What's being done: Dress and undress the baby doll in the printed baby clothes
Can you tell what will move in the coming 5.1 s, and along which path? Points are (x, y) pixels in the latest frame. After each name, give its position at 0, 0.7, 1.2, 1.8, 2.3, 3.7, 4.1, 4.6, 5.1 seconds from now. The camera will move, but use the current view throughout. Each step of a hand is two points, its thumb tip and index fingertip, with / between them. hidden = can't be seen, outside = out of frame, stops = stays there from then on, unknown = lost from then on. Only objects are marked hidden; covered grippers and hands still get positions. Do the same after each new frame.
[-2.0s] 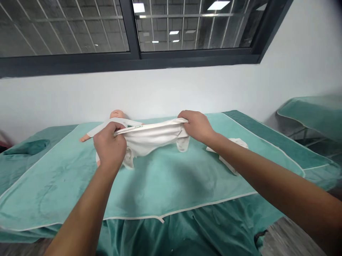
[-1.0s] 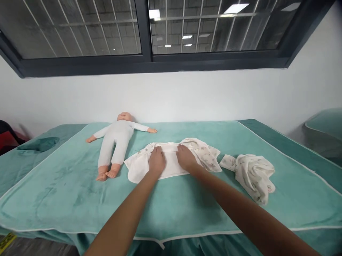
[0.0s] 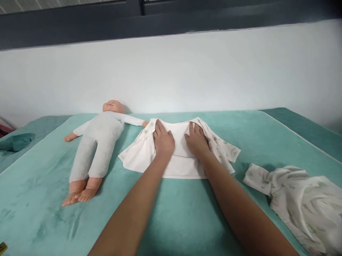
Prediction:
printed white baby shirt: (180, 149) (180, 151) (180, 152) (180, 151) (177, 153) (179, 160) (178, 161) (183, 155) (183, 154)
left hand: (168, 133)/(158, 122) (171, 140)/(162, 134) (167, 153)/(161, 143) (166, 142)/(162, 140) (165, 147)/(164, 142) (150, 180)/(151, 184) (146, 182)/(148, 179) (144, 182)/(148, 178) (146, 181)/(149, 183)
right hand: (187, 135)/(191, 124) (186, 137)/(189, 129) (191, 139)/(194, 130) (190, 138)/(190, 132) (183, 143)/(177, 136) (205, 179)/(205, 181) (204, 183)/(206, 187) (159, 156)/(160, 146) (157, 141)/(157, 139)

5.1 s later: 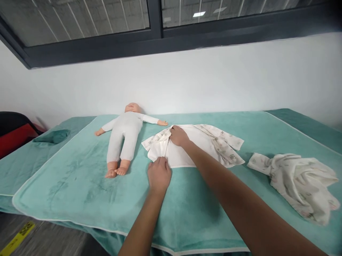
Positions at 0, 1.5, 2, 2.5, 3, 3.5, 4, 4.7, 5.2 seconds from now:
printed white baby shirt: (193, 144) (189, 147) (196, 145) (198, 144) (195, 144) (198, 144) (196, 143) (171, 148) (171, 148)
left hand: (164, 163)/(166, 165) (163, 163)/(167, 162) (156, 157)/(146, 153) (176, 165)/(180, 161) (167, 160)/(168, 156) (160, 162)/(163, 156) (162, 162)/(168, 161) (130, 160)/(122, 158) (131, 157)/(123, 155)
right hand: (171, 135)/(170, 133) (190, 140)/(194, 133) (171, 135)/(174, 130) (181, 128)/(180, 126) (177, 127)/(177, 124) (177, 133)/(174, 132) (172, 138)/(171, 136) (131, 114)/(136, 112) (126, 114)/(125, 112)

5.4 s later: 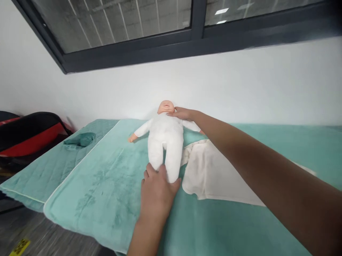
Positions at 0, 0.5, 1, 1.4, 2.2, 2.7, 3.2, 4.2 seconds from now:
printed white baby shirt: (235, 176) (235, 176) (235, 176) (222, 177) (214, 174) (215, 169) (218, 167) (215, 160)
baby doll: (166, 135) (263, 166) (255, 171) (251, 176) (245, 173) (256, 173) (254, 172) (247, 162)
left hand: (174, 179)/(164, 173) (289, 247)/(258, 222) outside/(265, 224) (210, 163)/(209, 159) (203, 151)/(203, 153) (192, 147)/(190, 146) (208, 148)/(207, 151) (205, 143)/(204, 144)
right hand: (166, 116)/(163, 113) (243, 127)/(231, 122) (249, 135)/(245, 127) (209, 148)/(205, 138) (204, 145)/(199, 144) (212, 145)/(208, 143) (220, 140)/(216, 141) (257, 153)/(260, 140)

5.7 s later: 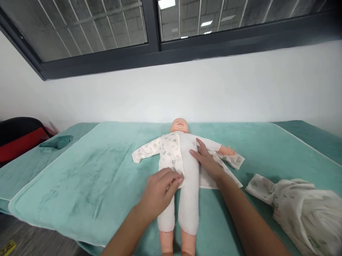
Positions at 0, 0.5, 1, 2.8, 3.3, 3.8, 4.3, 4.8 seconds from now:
printed white baby shirt: (171, 153) (173, 164) (199, 168) (203, 159) (182, 153) (178, 155) stops
left hand: (180, 179)/(182, 183) (182, 134)/(184, 131) (206, 141)/(208, 139) unknown
right hand: (191, 151)/(197, 139) (190, 150)/(196, 139) (191, 153)/(186, 144) (205, 144)/(205, 131) (188, 159)/(191, 154) (190, 157)/(190, 162) (206, 153)/(206, 155) (204, 152)/(203, 151)

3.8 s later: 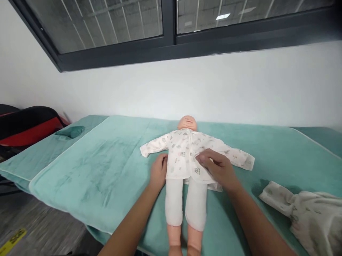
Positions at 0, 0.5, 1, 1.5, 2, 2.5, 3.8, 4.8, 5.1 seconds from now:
printed white baby shirt: (189, 154) (185, 156) (181, 158) (181, 158) (174, 158) (177, 158) (186, 155) (186, 142) (183, 140)
baby doll: (187, 164) (187, 164) (187, 164) (187, 164) (187, 164) (187, 164) (188, 163) (184, 150) (184, 150)
left hand: (167, 159)/(170, 159) (146, 154)/(142, 144) (136, 149)/(138, 139) (138, 149)/(140, 141) (138, 149)/(141, 142) (138, 148)/(141, 143) (171, 150)/(175, 152) unknown
right hand: (202, 156)/(201, 161) (217, 154)/(216, 156) (216, 153)/(215, 151) (189, 135)/(193, 140) (182, 149)/(184, 141) (195, 174)/(192, 174) unknown

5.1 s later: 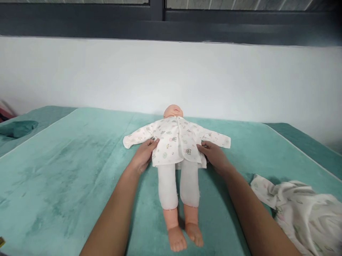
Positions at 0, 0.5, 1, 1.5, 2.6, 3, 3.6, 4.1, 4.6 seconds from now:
printed white baby shirt: (178, 141) (178, 142) (180, 142) hidden (191, 179) (191, 179) hidden hidden hidden
printed white baby pants: (306, 215) (306, 215) (306, 215) (306, 215) (298, 222) hidden hidden hidden hidden
left hand: (160, 141)/(157, 147) (150, 140)/(145, 138) (142, 139)/(135, 137) unknown
right hand: (196, 146)/(200, 151) (220, 141)/(227, 138) (231, 135)/(232, 133) (206, 139)/(205, 130) (292, 216)/(290, 219) unknown

